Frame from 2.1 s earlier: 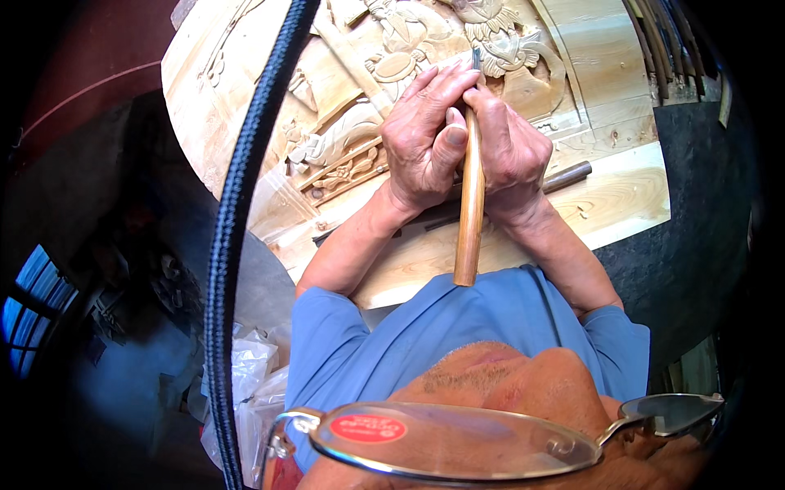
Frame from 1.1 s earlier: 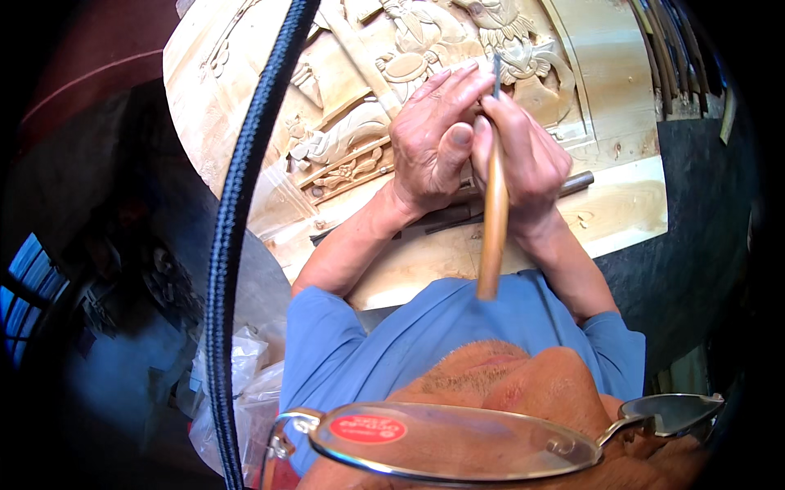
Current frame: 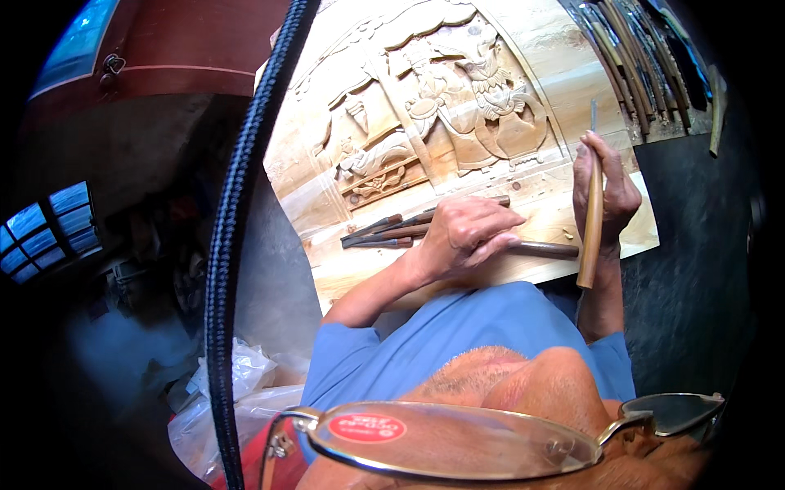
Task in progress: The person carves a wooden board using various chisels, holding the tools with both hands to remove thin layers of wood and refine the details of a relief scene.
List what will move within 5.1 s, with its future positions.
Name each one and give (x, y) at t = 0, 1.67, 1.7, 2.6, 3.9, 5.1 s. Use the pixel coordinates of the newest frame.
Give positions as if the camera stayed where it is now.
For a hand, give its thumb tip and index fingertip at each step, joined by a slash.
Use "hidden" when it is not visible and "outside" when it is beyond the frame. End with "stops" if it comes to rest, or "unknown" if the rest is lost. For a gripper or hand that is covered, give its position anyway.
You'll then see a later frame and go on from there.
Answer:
chisel with long light-brown wooden handle: (595, 196) (585, 188) (586, 191) outside (626, 80) (620, 79)
left hand: (515, 240)/(519, 221) (518, 254)/(521, 232) (518, 253)/(521, 232) (438, 249)/(429, 233) (300, 200)/(314, 208) (296, 199)/(318, 205)
right hand: (585, 148)/(590, 134) (574, 162)/(584, 141) (575, 162)/(585, 142) outside (606, 61)/(607, 46) (606, 58)/(606, 51)

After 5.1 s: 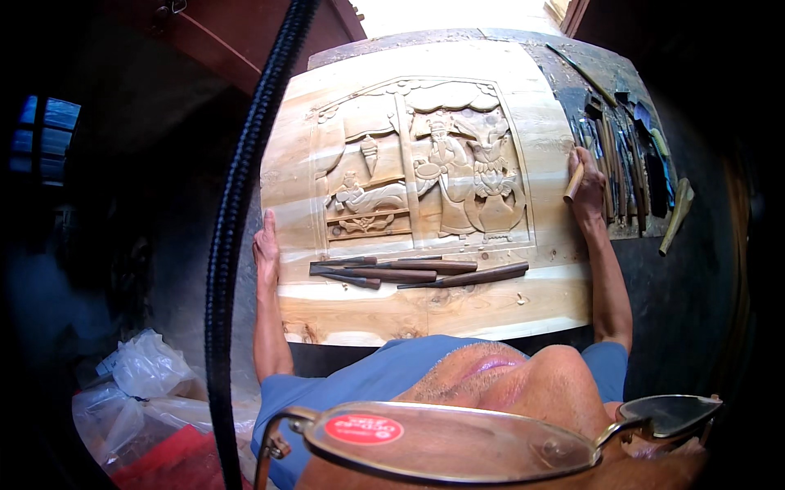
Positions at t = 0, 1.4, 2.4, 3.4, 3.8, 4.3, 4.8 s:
chisel with long light-brown wooden handle: (579, 171) (584, 176) hidden hidden (687, 217) (644, 116) (610, 120)
left hand: (265, 212)/(279, 228) (328, 231)/(316, 201) (317, 229)/(310, 205) (321, 219)/(318, 196) (319, 188)/(295, 171) (315, 207)/(288, 182) (326, 202)/(292, 177)
right hand: (572, 154)/(573, 149) (585, 161)/(585, 157) (509, 379)/(503, 387) (548, 384)/(540, 390) (684, 202)/(670, 192) (624, 107)/(621, 110) (593, 90)/(584, 80)

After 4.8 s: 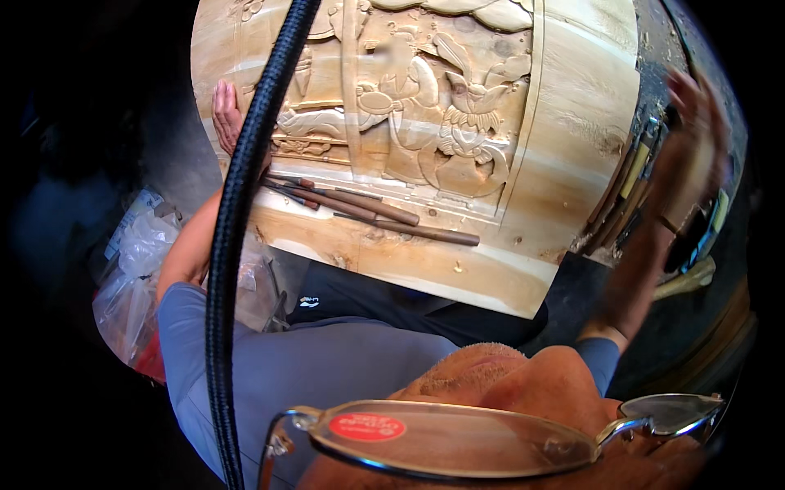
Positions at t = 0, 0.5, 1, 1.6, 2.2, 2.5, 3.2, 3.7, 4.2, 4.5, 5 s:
chisel with long light-brown wooden handle: (694, 145) (634, 108) (643, 113) (644, 113) (641, 118) (632, 104) (626, 104) (604, 100) (553, 83) (584, 90) (599, 101)
left hand: (266, 111)/(228, 84) (289, 109)/(251, 76) (296, 109)/(258, 77) stops
right hand: (698, 101)/(694, 76) (618, 80)/(639, 76) (625, 90)/(649, 84) (629, 90)/(652, 85) (627, 88)/(650, 84) (619, 80)/(645, 76) (615, 78)/(637, 67) (611, 97)/(640, 88) (611, 97)/(632, 83) (615, 104)/(638, 88) (613, 100)/(632, 94)

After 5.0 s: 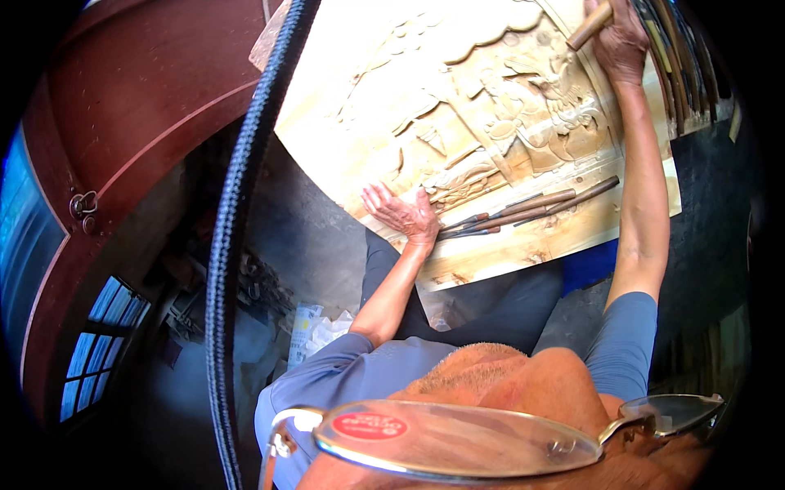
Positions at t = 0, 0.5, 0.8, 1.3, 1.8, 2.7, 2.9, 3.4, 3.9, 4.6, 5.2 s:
chisel with long light-brown wooden handle: (601, 15) (609, 152) (579, 137) (565, 142) (566, 145) (563, 145) stops
left hand: (424, 188)/(376, 181) (552, 181)/(555, 130) (556, 168)/(552, 101) (559, 173)/(551, 101) (558, 170)/(550, 104) (555, 170)/(546, 105) (554, 170)/(545, 105) (553, 185)/(542, 103) stops
right hand: (606, 6)/outside (616, 169)/(607, 103) (581, 144)/(576, 104) (554, 140)/(559, 113) (556, 142)/(563, 114) (552, 139)/(560, 115) (551, 138)/(558, 114) (548, 135)/(555, 112) stops

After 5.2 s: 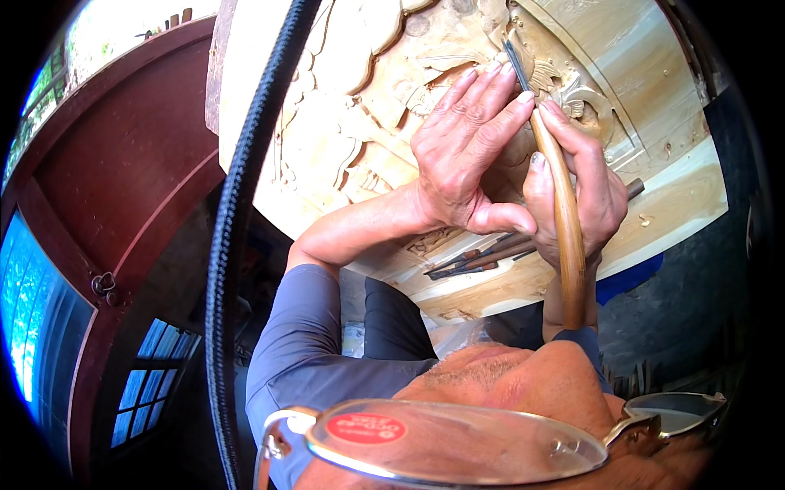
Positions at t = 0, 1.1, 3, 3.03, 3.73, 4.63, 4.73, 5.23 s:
chisel with long light-brown wooden handle: (561, 180) (549, 161) (540, 152) (541, 150) (550, 158) (548, 138) (549, 134) (550, 148)
left hand: (538, 239)/(525, 98) (552, 205)/(524, 95) (541, 213)/(515, 77) (542, 212)/(515, 75) (536, 235)/(519, 82) (531, 210)/(516, 64) (534, 219)/(516, 66) (536, 247)/(523, 87)
right hand: (536, 151)/(547, 114) (530, 142)/(542, 112) (519, 125)/(536, 97) (520, 122)/(536, 94) (522, 126)/(540, 97) (524, 113)/(540, 79) stops

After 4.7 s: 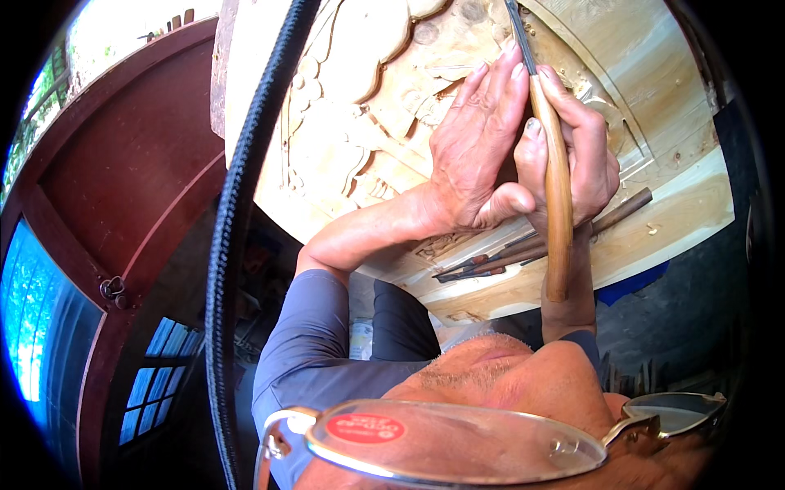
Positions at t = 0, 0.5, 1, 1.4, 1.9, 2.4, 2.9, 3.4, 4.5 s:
chisel with long light-brown wooden handle: (556, 143) (557, 158) (557, 149) (557, 146) (580, 171) (567, 181) (571, 185) (571, 186) (565, 171)
left hand: (538, 230)/(523, 71) (541, 257)/(530, 94) (539, 237)/(530, 83) (539, 231)/(533, 79) (548, 257)/(539, 102) unknown
right hand: (530, 115)/(548, 84) (530, 121)/(549, 90) (525, 113)/(548, 82) (523, 112)/(549, 82) (561, 151)/(579, 117) (548, 160)/(545, 130) (549, 158)/(546, 131) (552, 156)/(543, 131) (546, 148)/(540, 127)

